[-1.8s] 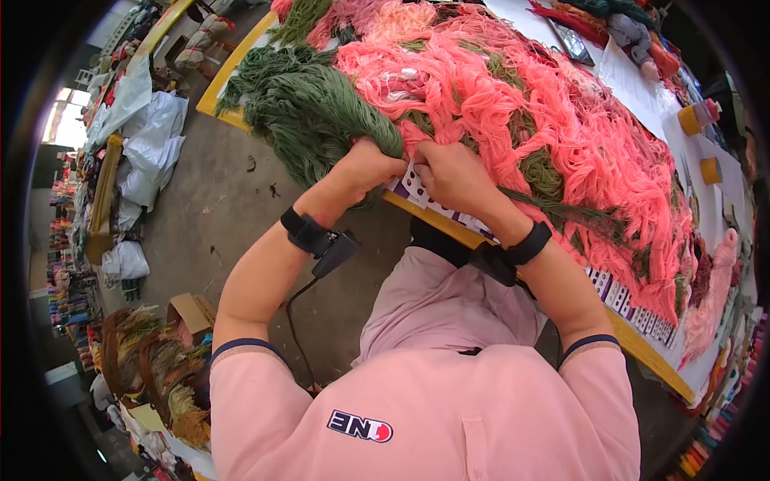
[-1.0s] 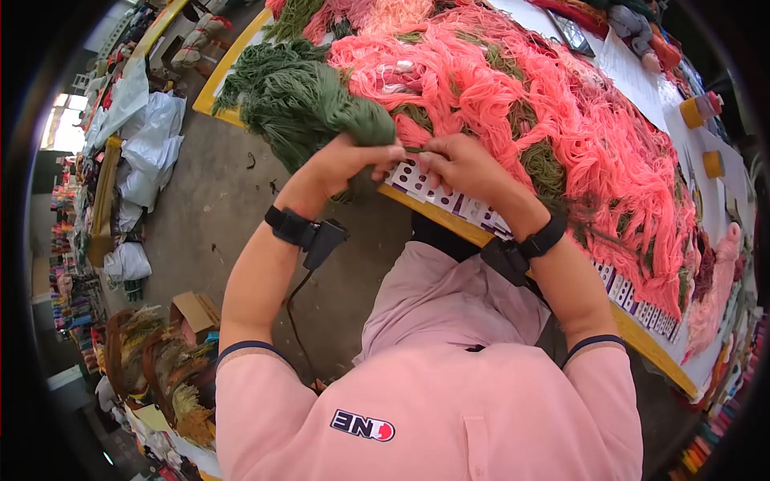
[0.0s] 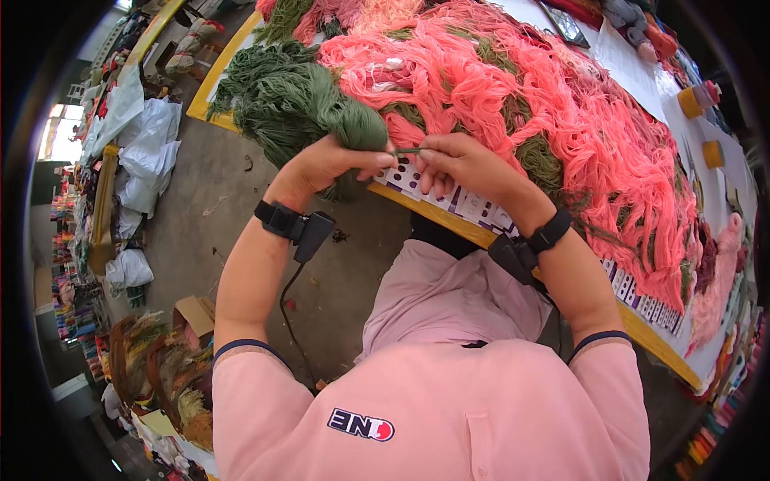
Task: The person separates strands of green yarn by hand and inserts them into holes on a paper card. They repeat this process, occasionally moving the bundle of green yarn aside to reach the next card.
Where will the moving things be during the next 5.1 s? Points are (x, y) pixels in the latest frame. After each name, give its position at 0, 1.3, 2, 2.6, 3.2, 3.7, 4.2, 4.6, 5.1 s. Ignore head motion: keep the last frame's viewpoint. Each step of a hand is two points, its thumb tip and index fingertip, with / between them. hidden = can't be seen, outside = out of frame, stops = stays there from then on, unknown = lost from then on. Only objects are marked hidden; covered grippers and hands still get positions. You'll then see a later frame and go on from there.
dark green yarn bundle: (298, 102) (324, 102) (321, 105) (319, 108) (320, 107) (320, 105) (286, 114) (254, 101) (313, 112)
green yarn strand: hidden hidden hidden hidden hidden hidden (418, 133) (579, 148) (567, 198)
left hand: (388, 159)/(391, 153) (388, 127)/(417, 126) (386, 130)/(415, 129) (407, 159)/(410, 136) (402, 158)/(404, 132) (408, 169)/(409, 142) (241, 92)/(266, 71) (182, 82)/(188, 78) (410, 166)/(408, 164)
right hand: (422, 155)/(422, 174) (416, 151)/(415, 154) (414, 157)/(413, 164) (427, 158)/(423, 166) (415, 167)/(413, 169) (418, 161)/(416, 164) (498, 153)/(485, 150) (731, 255)/(726, 264) (439, 165)/(440, 167)

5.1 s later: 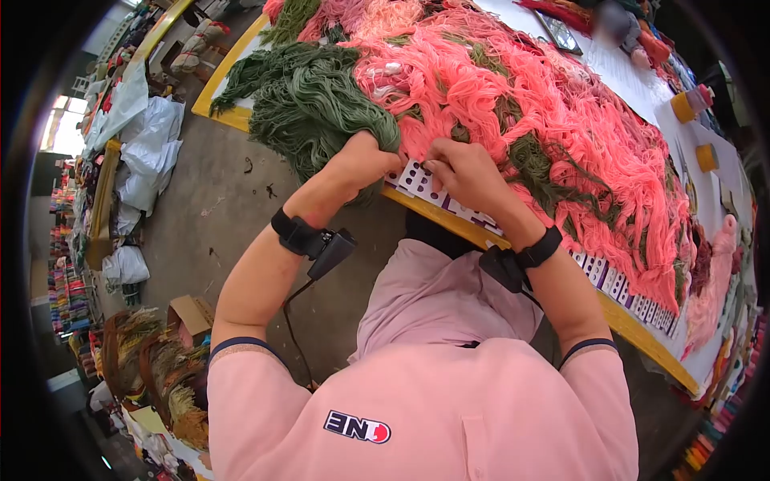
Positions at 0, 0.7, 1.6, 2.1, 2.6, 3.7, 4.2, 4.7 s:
dark green yarn bundle: (315, 108) (315, 108) (316, 106) (315, 104) (313, 106) (273, 88) (328, 97) (329, 96)
green yarn strand: (556, 192) (550, 194) (545, 195) (546, 197) (546, 197) (388, 145) hidden hidden
left hand: (405, 162)/(403, 160) (397, 162)/(393, 160) (395, 160)/(377, 157) (393, 145)/(392, 142) (387, 164)/(385, 160) (227, 47)/(231, 47) (394, 112)/(419, 114) (397, 133)/(404, 124)
right hand: (433, 161)/(434, 164) (424, 164)/(433, 163) (426, 175)/(434, 167) (426, 176)/(433, 167) (430, 165)/(432, 163) (428, 171)/(435, 182) (459, 132)/(449, 127) (427, 150)/(423, 156)

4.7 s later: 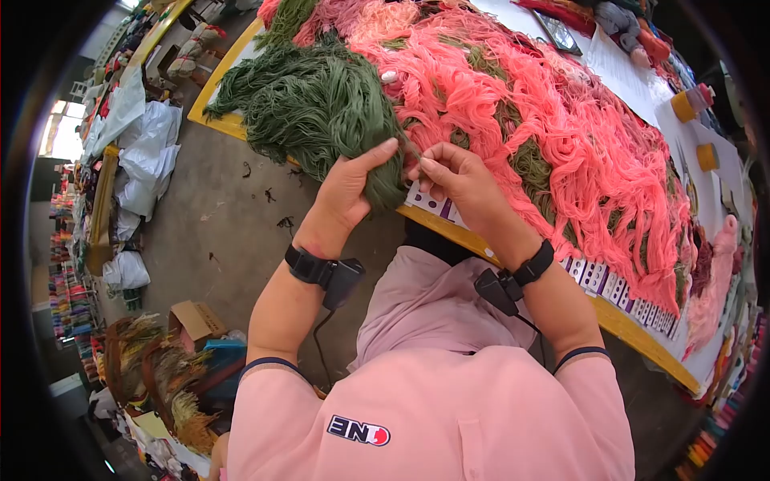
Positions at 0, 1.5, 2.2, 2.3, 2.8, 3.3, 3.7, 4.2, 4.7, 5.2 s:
dark green yarn bundle: (322, 106) (326, 110) (318, 110) (319, 110) (284, 109) (310, 113) (317, 118) (317, 116) (309, 109) (333, 86)
green yarn strand: hidden hidden hidden hidden (505, 131) (591, 199) (572, 198) (571, 208) (424, 173) hidden
left hand: (392, 142)/(400, 133) (394, 141)/(410, 135) (400, 159)/(401, 140) (390, 157)/(395, 141) (222, 83)/(240, 71) (398, 153)/(399, 157) (418, 180)/(418, 178) (410, 172)/(405, 166) (363, 124)/(363, 122) (388, 93)/(409, 93)
right hand: (424, 159)/(420, 166) (415, 164)/(412, 163) (420, 167)/(419, 169) (426, 161)/(421, 166) (646, 198)/(646, 191) (481, 186)/(481, 177) (435, 175)/(438, 172) (436, 183)/(443, 176) (441, 187)/(444, 193) (447, 161)/(449, 165)

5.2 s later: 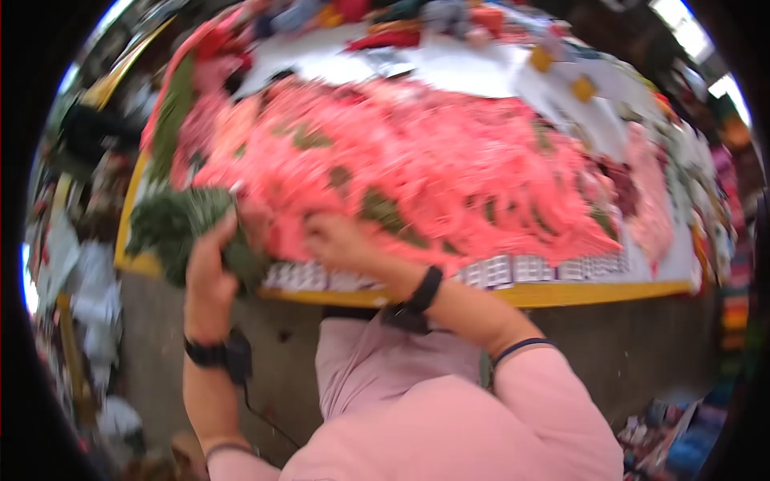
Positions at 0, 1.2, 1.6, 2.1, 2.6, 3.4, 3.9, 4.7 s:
dark green yarn bundle: (192, 226) (202, 242) (203, 245) (201, 251) (200, 251) (184, 247) (197, 250) (206, 252)
green yarn strand: hidden hidden hidden hidden hidden (300, 209) (448, 251) (462, 253)
left hand: (230, 214)/(249, 204) (277, 262)/(272, 240) (272, 265)/(275, 242) (270, 264)/(270, 241) (272, 269)/(268, 240) (128, 237)/(139, 220) (269, 252)/(276, 251) (306, 269)/(307, 265)
right hand: (305, 242)/(310, 244) (291, 258)/(294, 263) (300, 249)/(298, 256) (287, 266)/(289, 268) (289, 272)/(291, 271) (439, 190)/(427, 195) (344, 261)/(338, 253) (321, 260)/(322, 257)

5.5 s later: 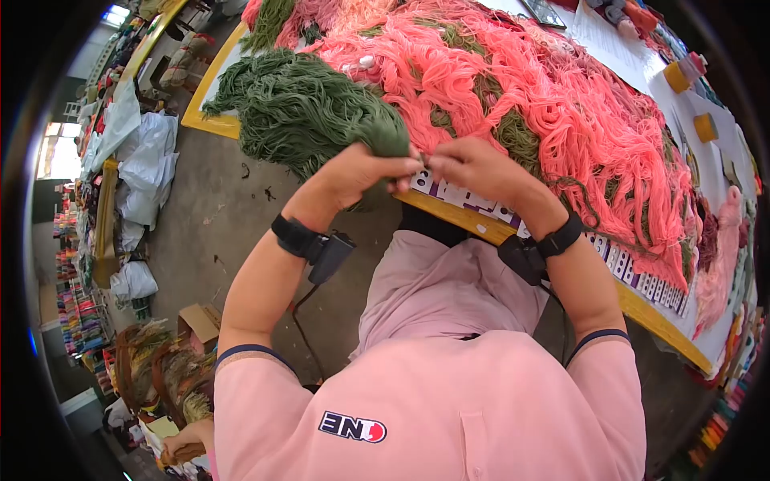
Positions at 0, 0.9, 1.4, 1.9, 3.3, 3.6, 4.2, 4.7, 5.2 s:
dark green yarn bundle: (308, 115) (329, 105) (322, 108) (320, 108) (320, 109) (318, 109) (282, 110) (324, 114) (327, 113)
green yarn strand: hidden hidden hidden hidden hidden hidden (510, 113) (587, 189) (584, 189)
white and purple punched card: hidden hidden hidden hidden hidden hidden (424, 178) (424, 178) (450, 187)
left hand: (414, 157)/(415, 158) (409, 115)/(435, 119) (408, 143)/(418, 132) (413, 152)/(414, 133) (387, 131)/(415, 129) (401, 148)/(410, 132) (220, 88)/(240, 72) (436, 169)/(436, 171) (436, 174)/(433, 169)
right hand: (433, 164)/(439, 169) (455, 134)/(453, 142) (437, 149)/(431, 159) (446, 148)/(436, 158) (412, 163)/(409, 162) (420, 162)/(417, 164) (652, 183)/(651, 173) (472, 174)/(470, 171) (458, 168)/(454, 166)

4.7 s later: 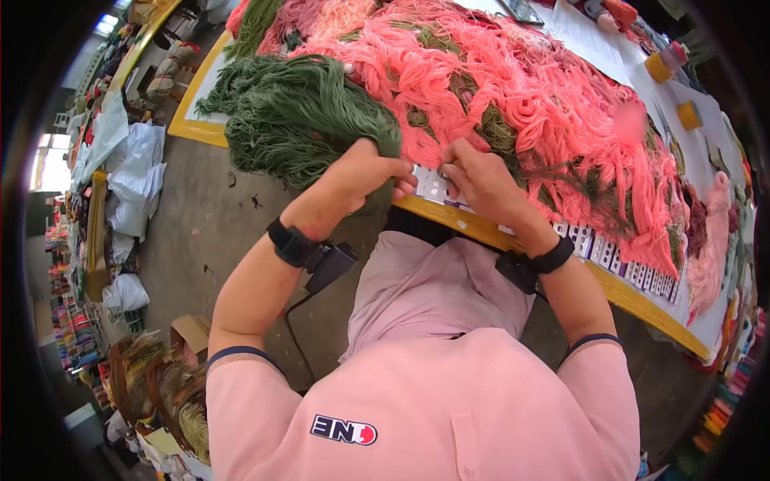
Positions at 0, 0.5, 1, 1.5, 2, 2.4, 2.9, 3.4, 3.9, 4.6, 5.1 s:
dark green yarn bundle: (303, 118) (307, 117) (306, 119) (309, 118) (315, 117) (288, 102) (296, 115) (303, 118) (238, 104) (297, 121) (296, 119)
green yarn strand: (565, 178) (563, 179) (555, 179) (420, 165) (441, 149) (405, 155) (438, 140) (426, 144) (375, 149) hidden hidden
white and purple punched card: (431, 185) (427, 183) (421, 185) (429, 180) (429, 180) (367, 152) (399, 177) (417, 186) (417, 186) (408, 180) (406, 180)
left hand: (413, 166)/(414, 169) (414, 172)/(411, 167) (403, 169)/(399, 169) (404, 154)/(403, 156) (415, 167)/(418, 163) (320, 92)/(325, 92) (358, 126)/(367, 128) (378, 130)/(382, 134) (178, 38)/(184, 40) (394, 177)/(384, 176) (390, 182)/(380, 176)
right hand: (449, 170)/(447, 167) (436, 165)/(432, 163) (433, 167)/(437, 165) (432, 169)/(441, 184) (450, 157)/(447, 174) (444, 173)/(445, 188) (473, 139)/(462, 157) (438, 173)/(442, 185) (435, 178)/(444, 188) (422, 195)/(427, 183) (427, 197)/(427, 187)

